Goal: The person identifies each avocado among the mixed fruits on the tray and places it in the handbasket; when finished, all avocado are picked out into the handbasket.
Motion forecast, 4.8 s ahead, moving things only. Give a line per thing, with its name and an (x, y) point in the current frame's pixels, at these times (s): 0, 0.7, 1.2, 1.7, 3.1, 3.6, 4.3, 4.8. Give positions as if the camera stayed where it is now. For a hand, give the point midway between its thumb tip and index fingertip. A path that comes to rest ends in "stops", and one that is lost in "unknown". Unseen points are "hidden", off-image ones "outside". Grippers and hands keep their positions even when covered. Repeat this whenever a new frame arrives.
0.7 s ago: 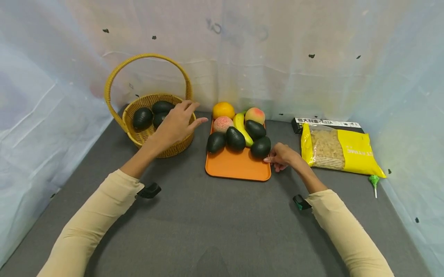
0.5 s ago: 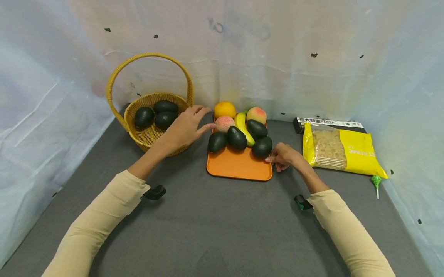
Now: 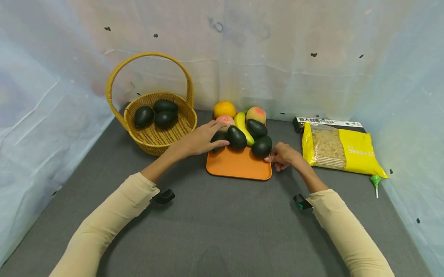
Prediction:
dark green avocado: (218, 142) (219, 141) (219, 141) (218, 138) (175, 112) (161, 114) (156, 121) (152, 126)
left hand: (225, 135) (223, 139) (224, 139) (221, 137) (176, 111) (159, 116) (150, 124) (151, 127)

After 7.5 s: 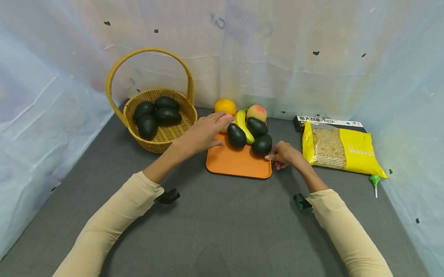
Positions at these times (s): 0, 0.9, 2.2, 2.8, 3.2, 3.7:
dark green avocado: (237, 136) (237, 137) (238, 138) (238, 130) (230, 117) (212, 107)
left hand: (226, 133) (237, 136) (236, 139) (236, 130) (230, 116) (210, 107)

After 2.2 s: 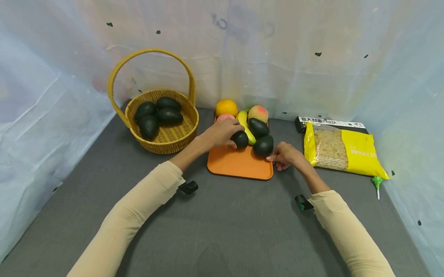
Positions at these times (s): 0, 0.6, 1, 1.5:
dark green avocado: (239, 138) (239, 131) (231, 118) (213, 108)
left hand: (238, 140) (238, 131) (231, 117) (212, 108)

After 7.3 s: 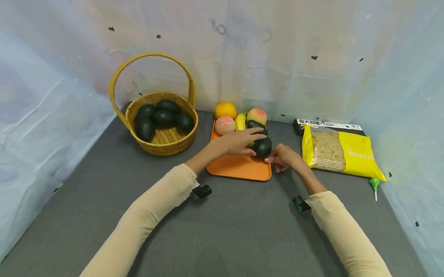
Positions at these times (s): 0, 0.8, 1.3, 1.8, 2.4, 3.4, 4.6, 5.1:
dark green avocado: (262, 148) (262, 148) (263, 145) (262, 140) (252, 134) (202, 119) (161, 126) (160, 131)
left hand: (259, 146) (264, 150) (264, 149) (263, 142) (251, 136) (204, 121) (162, 127) (159, 133)

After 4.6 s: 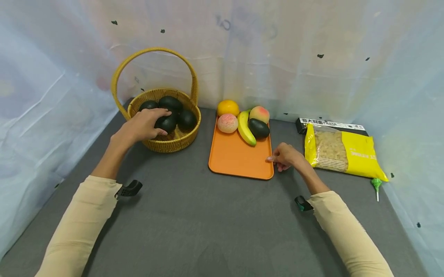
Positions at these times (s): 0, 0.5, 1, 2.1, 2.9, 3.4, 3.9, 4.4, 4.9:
left hand: (165, 124) (162, 130) (161, 131) (163, 131) (176, 125) (194, 121) (220, 126) (241, 129) (257, 131)

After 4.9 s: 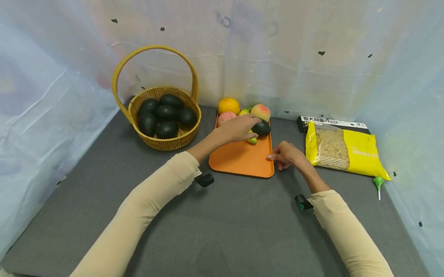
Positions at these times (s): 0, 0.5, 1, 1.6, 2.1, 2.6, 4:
dark green avocado: (261, 128) (264, 129) (265, 130) (261, 127) (264, 129) (266, 132) (256, 114)
left hand: (257, 130) (265, 128) (266, 134) (267, 136) (267, 136) (268, 137) (258, 114)

